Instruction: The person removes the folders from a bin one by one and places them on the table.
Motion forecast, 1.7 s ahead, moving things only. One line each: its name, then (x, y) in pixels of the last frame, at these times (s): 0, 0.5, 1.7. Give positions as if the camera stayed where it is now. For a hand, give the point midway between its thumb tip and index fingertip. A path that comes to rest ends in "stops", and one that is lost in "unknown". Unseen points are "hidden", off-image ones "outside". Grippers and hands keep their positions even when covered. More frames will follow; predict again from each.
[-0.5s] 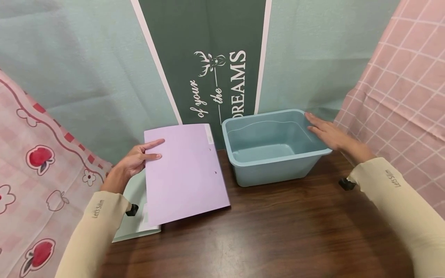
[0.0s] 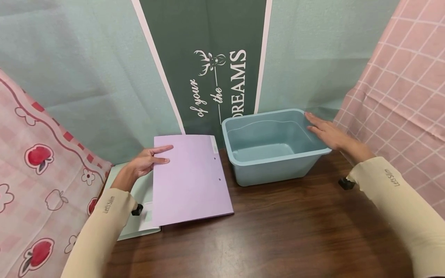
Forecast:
purple folder: (191, 178) (196, 182) (198, 185)
left hand: (173, 154) (180, 160) (178, 163)

